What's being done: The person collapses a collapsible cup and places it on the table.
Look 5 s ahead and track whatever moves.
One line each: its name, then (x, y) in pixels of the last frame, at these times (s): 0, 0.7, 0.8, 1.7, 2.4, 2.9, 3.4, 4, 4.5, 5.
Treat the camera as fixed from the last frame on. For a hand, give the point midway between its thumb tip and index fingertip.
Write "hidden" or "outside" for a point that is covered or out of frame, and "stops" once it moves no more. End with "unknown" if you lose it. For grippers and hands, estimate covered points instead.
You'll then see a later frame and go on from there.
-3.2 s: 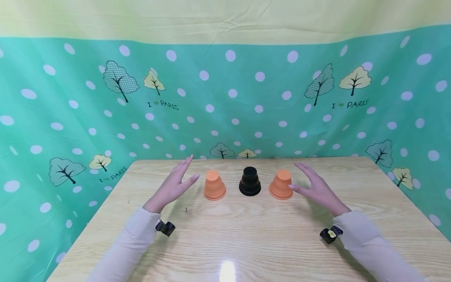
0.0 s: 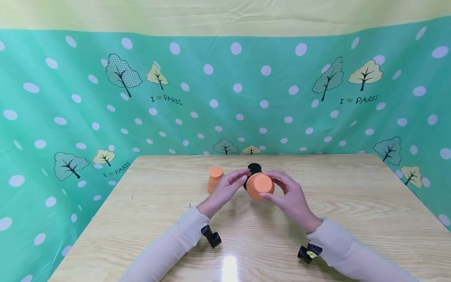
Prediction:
right hand: (260, 186) (256, 189) (256, 190) (264, 187) (261, 173) (256, 176) (255, 178) (254, 177) (260, 171) (263, 169)

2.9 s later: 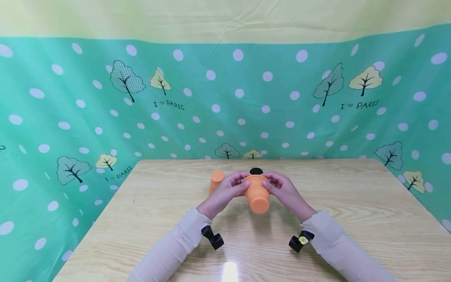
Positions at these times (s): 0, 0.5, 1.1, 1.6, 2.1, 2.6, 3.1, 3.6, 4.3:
orange collapsible cup: (257, 193) (257, 194) (255, 191) (259, 185) (263, 183) (262, 183) (256, 188) (257, 196) (258, 188)
right hand: (258, 180) (257, 183) (257, 181) (262, 175) (265, 173) (264, 173) (261, 178) (255, 186) (261, 179)

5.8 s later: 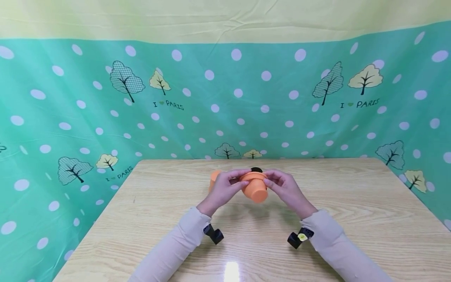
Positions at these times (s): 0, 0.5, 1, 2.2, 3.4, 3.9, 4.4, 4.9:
right hand: (260, 179) (252, 188) (254, 186) (261, 176) (255, 187) (259, 180) stops

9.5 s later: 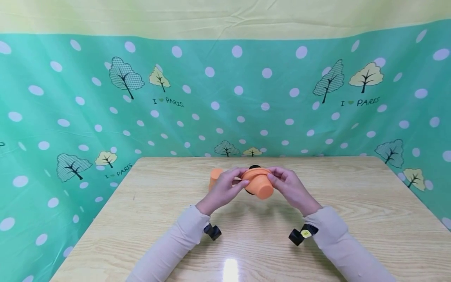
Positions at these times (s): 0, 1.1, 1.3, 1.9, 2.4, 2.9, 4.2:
right hand: (263, 175) (257, 182) (260, 177) (258, 178) (258, 177) (254, 180) (252, 183)

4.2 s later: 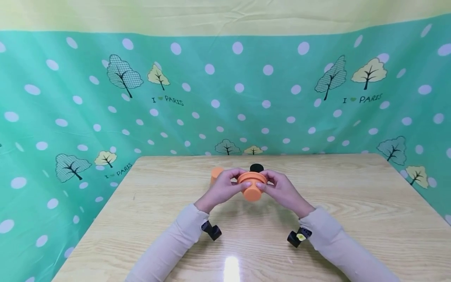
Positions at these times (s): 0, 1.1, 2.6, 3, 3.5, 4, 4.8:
left hand: (250, 182) (247, 175) (247, 176) (248, 177) (242, 170) (250, 180) (247, 176)
right hand: (253, 183) (258, 176) (256, 174) (258, 174) (256, 176) (249, 188) (256, 176)

